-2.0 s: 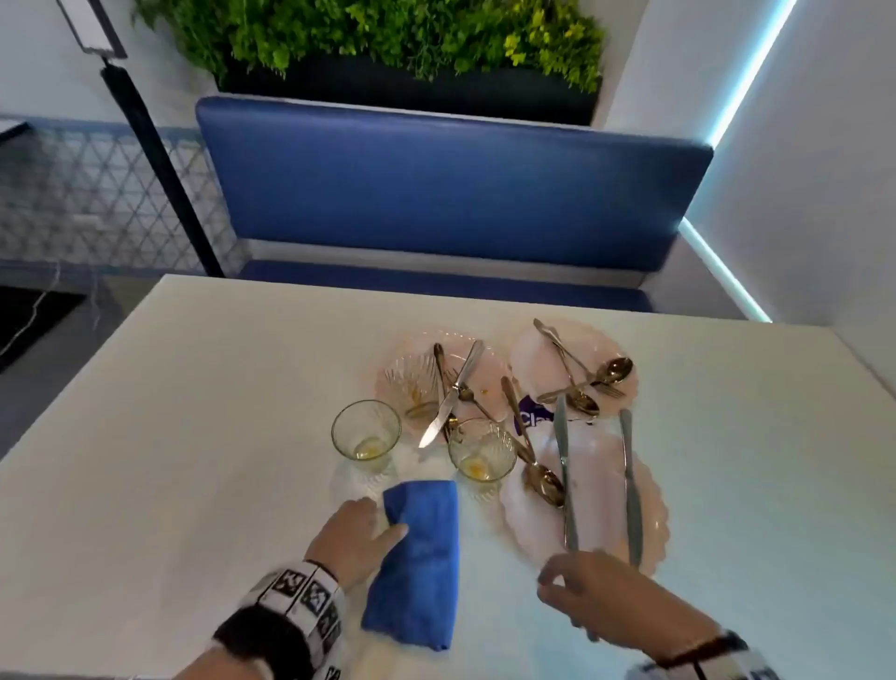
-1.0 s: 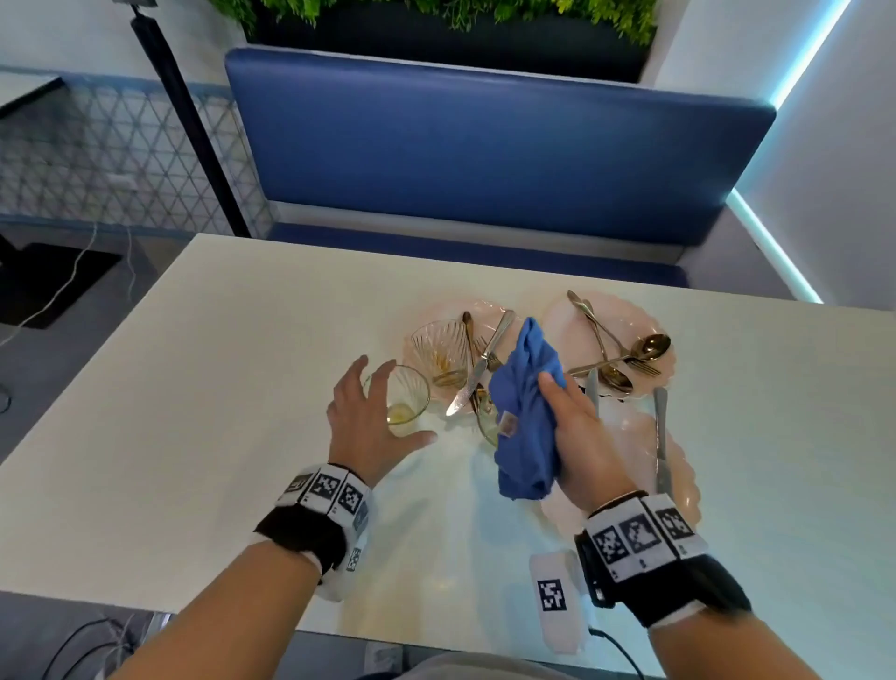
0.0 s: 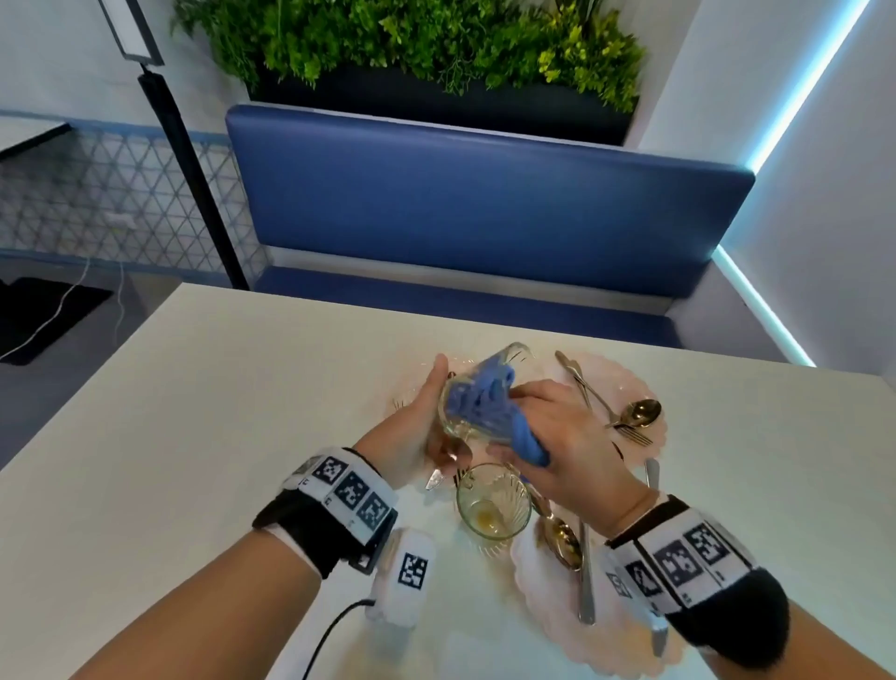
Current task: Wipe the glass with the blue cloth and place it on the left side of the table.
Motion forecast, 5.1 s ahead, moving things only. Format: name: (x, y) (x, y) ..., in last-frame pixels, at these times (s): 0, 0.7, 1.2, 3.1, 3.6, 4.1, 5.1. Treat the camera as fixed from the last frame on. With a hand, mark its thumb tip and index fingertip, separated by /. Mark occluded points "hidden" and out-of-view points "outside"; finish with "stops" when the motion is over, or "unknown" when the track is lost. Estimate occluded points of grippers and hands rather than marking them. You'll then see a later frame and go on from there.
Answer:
blue cloth: (494, 407) (479, 389) (477, 375) (579, 434) (592, 456) (606, 480) (634, 432)
ribbed clear glass: (483, 393) (487, 367) (481, 347) (302, 414) (300, 426) stops
ribbed clear glass: (493, 508) (493, 508) (493, 508) (493, 508) (493, 508) (501, 505) (711, 413)
left hand: (457, 353)/(495, 402) (472, 315)/(472, 373) (464, 296)/(463, 355) (340, 432)/(284, 401) (328, 453)/(253, 429) (525, 543)/(488, 441) (651, 350)/(660, 372)
right hand: (484, 452)/(491, 431) (471, 423)/(471, 400) (458, 401)/(456, 391) (616, 405)/(596, 407) unknown

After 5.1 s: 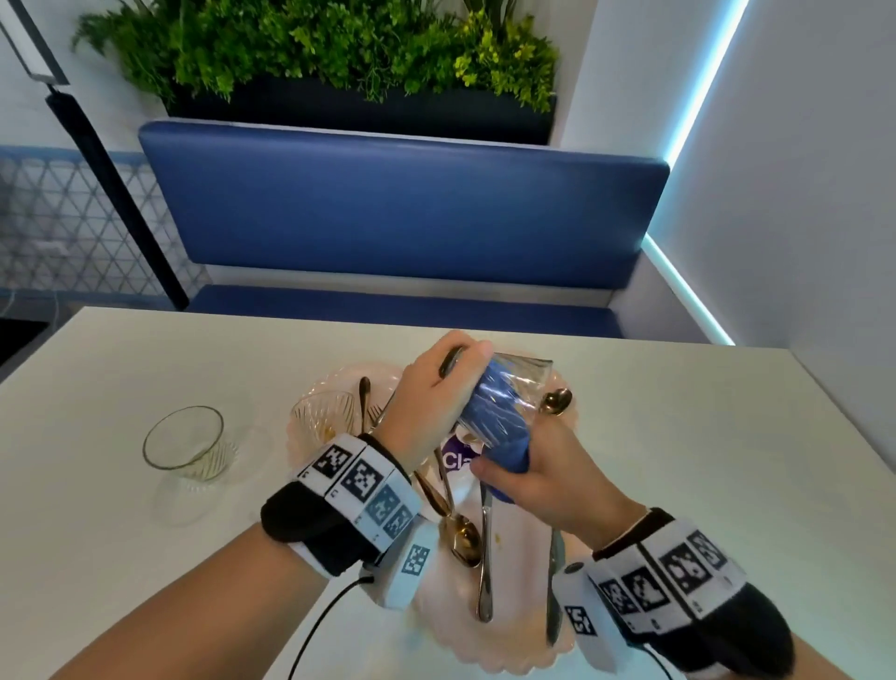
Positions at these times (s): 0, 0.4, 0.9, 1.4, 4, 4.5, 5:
blue cloth: (498, 421) (492, 405) (462, 421) (400, 435) (485, 453) (448, 376) (440, 414)
ribbed clear glass: (501, 393) (497, 389) (451, 388) (378, 405) (120, 509) stops
ribbed clear glass: (325, 419) (325, 419) (325, 419) (325, 419) (327, 412) (388, 389) (431, 395)
left hand: (487, 336)/(494, 357) (468, 329)/(498, 396) (443, 363)/(447, 358) (370, 377)/(388, 374) (360, 418)/(299, 416) (389, 384)/(412, 375) (452, 365)/(456, 389)
right hand: (473, 454)/(477, 443) (500, 440)/(489, 413) (434, 417)/(432, 392) (375, 410)/(368, 386) (502, 386)/(480, 393) (423, 422)/(431, 351) (426, 444)/(413, 411)

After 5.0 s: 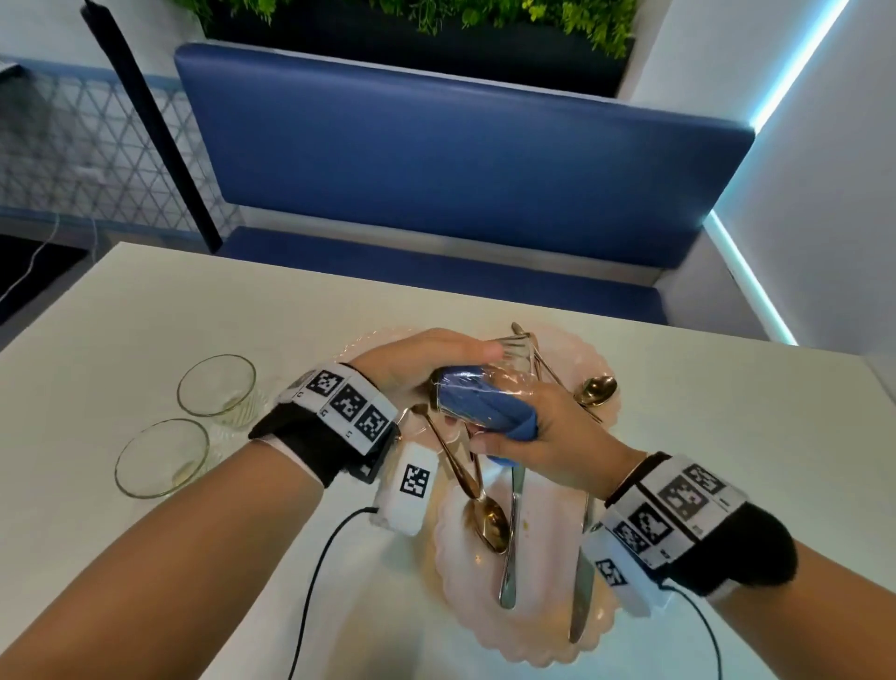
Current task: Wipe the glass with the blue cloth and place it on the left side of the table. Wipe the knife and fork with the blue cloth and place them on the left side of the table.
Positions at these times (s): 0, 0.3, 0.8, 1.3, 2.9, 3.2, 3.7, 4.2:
blue cloth: (487, 402) (477, 384) (497, 398) (496, 404) (514, 434) (532, 427) (567, 422) (589, 458)
ribbed clear glass: (483, 384) (477, 367) (493, 361) (492, 372) (259, 458) (225, 458) (218, 455) (218, 455)
silver table knife: (407, 400) (407, 400) (407, 400) (407, 400) (407, 400) (407, 400) (407, 400) (438, 356)
left hand: (510, 353)/(510, 379) (489, 303)/(499, 374) (479, 312)/(487, 327) (463, 320)/(474, 349) (301, 474)/(219, 433) (271, 470)/(181, 436) (319, 425)/(304, 403) (437, 394)/(418, 378)
right hand: (470, 433)/(458, 395) (470, 412)/(481, 422) (461, 389)/(456, 356) (462, 394)/(452, 349) (523, 370)/(473, 403) (566, 371)/(499, 380) (607, 378)/(533, 392) (608, 406)/(575, 405)

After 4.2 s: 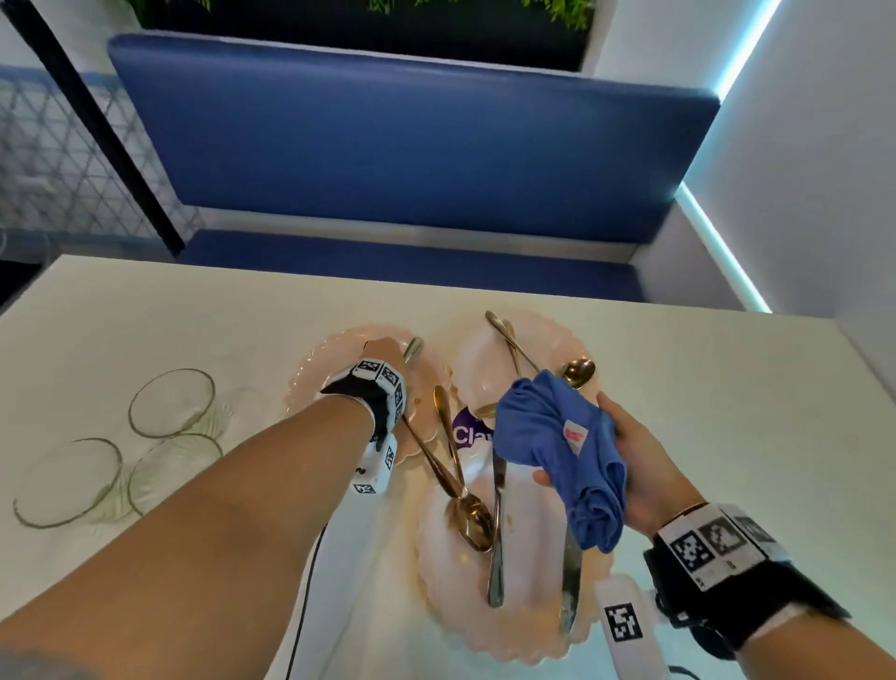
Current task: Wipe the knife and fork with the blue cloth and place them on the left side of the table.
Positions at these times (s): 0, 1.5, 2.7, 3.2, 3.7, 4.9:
blue cloth: (567, 449) (538, 390) (446, 430) (436, 542) (495, 419) (465, 416)
silver table knife: (410, 352) (423, 364) (471, 330) (297, 421) (322, 614) (337, 595)
gold fork: (347, 432) (347, 432) (347, 432) (347, 432) (347, 432) (341, 391)
left hand: (410, 392)/(391, 377) (383, 351)/(374, 357) (408, 397)/(439, 399) (316, 415)/(335, 428) (335, 616)/(326, 610) (357, 387)/(353, 398)
right hand: (582, 394)/(551, 394) (534, 331)/(517, 340) (438, 402)/(430, 384) (393, 525)/(392, 508) (489, 371)/(470, 365) (458, 370)/(440, 364)

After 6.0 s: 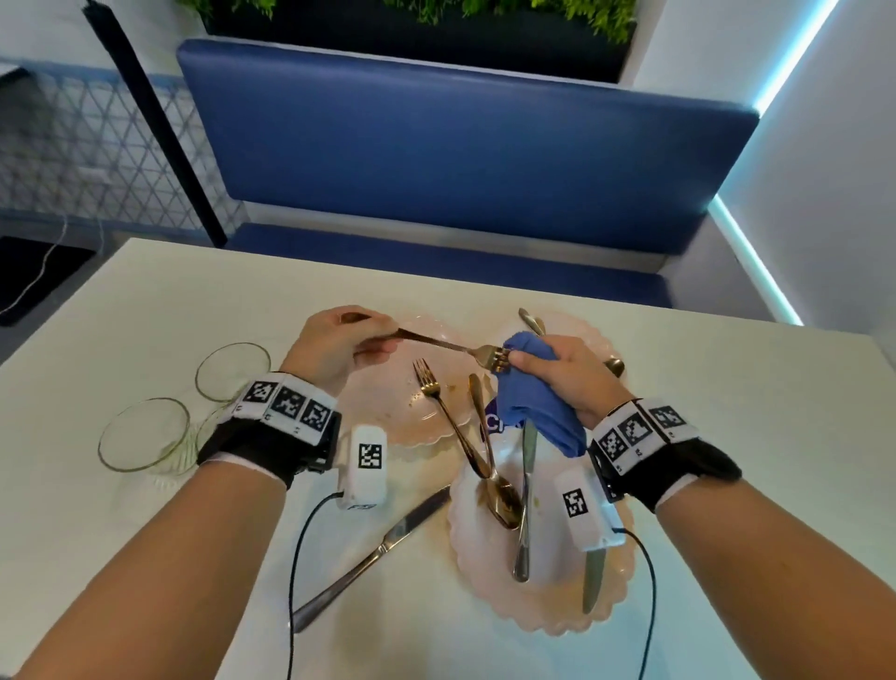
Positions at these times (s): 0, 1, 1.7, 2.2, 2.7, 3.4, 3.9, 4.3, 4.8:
blue cloth: (536, 393) (453, 428) (506, 449) (537, 415) (556, 405) (435, 379) (455, 344) (457, 366) (442, 418)
gold fork: (431, 341) (452, 366) (337, 491) (355, 513) hidden hidden (368, 517) stops
gold fork: (451, 419) (451, 419) (451, 419) (451, 419) (451, 419) (431, 385) (413, 381) (455, 384) (444, 351)
left hand: (394, 321)/(394, 320) (415, 408)/(418, 401) (361, 465)/(360, 482) (374, 509)/(371, 504) (475, 426)/(460, 445) (415, 420)/(423, 426) (385, 410)/(386, 429) (432, 409)/(447, 425) (389, 388)/(395, 359)
right hand: (506, 351)/(510, 365) (448, 382)/(442, 396) (496, 405)/(480, 397) (547, 361)/(523, 362) (577, 358)/(546, 359) (451, 352)/(427, 357) (449, 311)/(458, 314) (473, 335)/(451, 338) (432, 387)/(425, 378)

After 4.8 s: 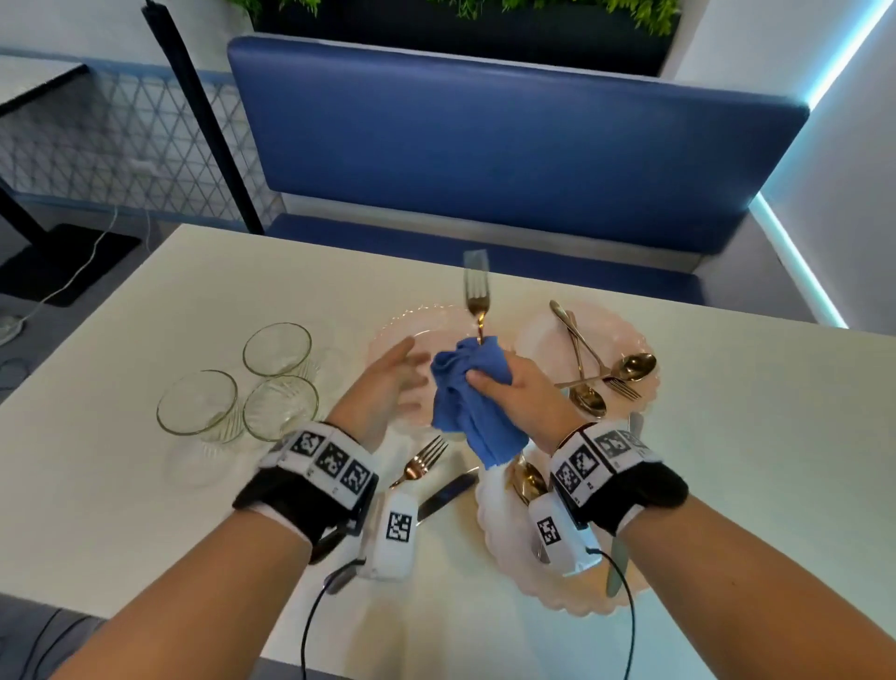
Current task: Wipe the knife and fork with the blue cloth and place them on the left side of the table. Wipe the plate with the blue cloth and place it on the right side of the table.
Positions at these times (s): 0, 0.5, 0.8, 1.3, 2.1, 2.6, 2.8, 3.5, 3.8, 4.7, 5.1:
blue cloth: (476, 398) (506, 449) (557, 384) (574, 377) (572, 304) (562, 401) (631, 374) (817, 491) (844, 589) (769, 526) (690, 507)
gold fork: (480, 334) (377, 378) (384, 486) (399, 479) stops
pink scalloped plate: (435, 362) (435, 362) (435, 362) (435, 362) (465, 322) (608, 337) (682, 371) (838, 473) (831, 518) (839, 598) (839, 598)
silver table knife: (623, 526) (623, 526) (623, 526) (623, 526) (623, 526) (623, 526) (623, 526) (623, 526) (623, 526) (623, 526) (733, 466)
left hand: (426, 368)/(432, 340) (378, 350)/(394, 358) (411, 486)/(408, 496) (399, 400)/(389, 430) (386, 312)/(397, 308) (547, 299)/(570, 321) (617, 312)/(634, 356) (730, 363)/(733, 387) (739, 426)/(722, 444) (648, 468)/(624, 482) (628, 429)/(633, 439)
right hand: (467, 369)/(460, 360) (486, 425)/(477, 421) (550, 348)/(542, 334) (587, 341)/(573, 325) (568, 293)/(568, 264) (549, 419)/(550, 370) (628, 379)/(634, 332) (814, 506)/(790, 489) (856, 564)/(826, 543) (786, 493)/(762, 495) (690, 460)/(681, 468)

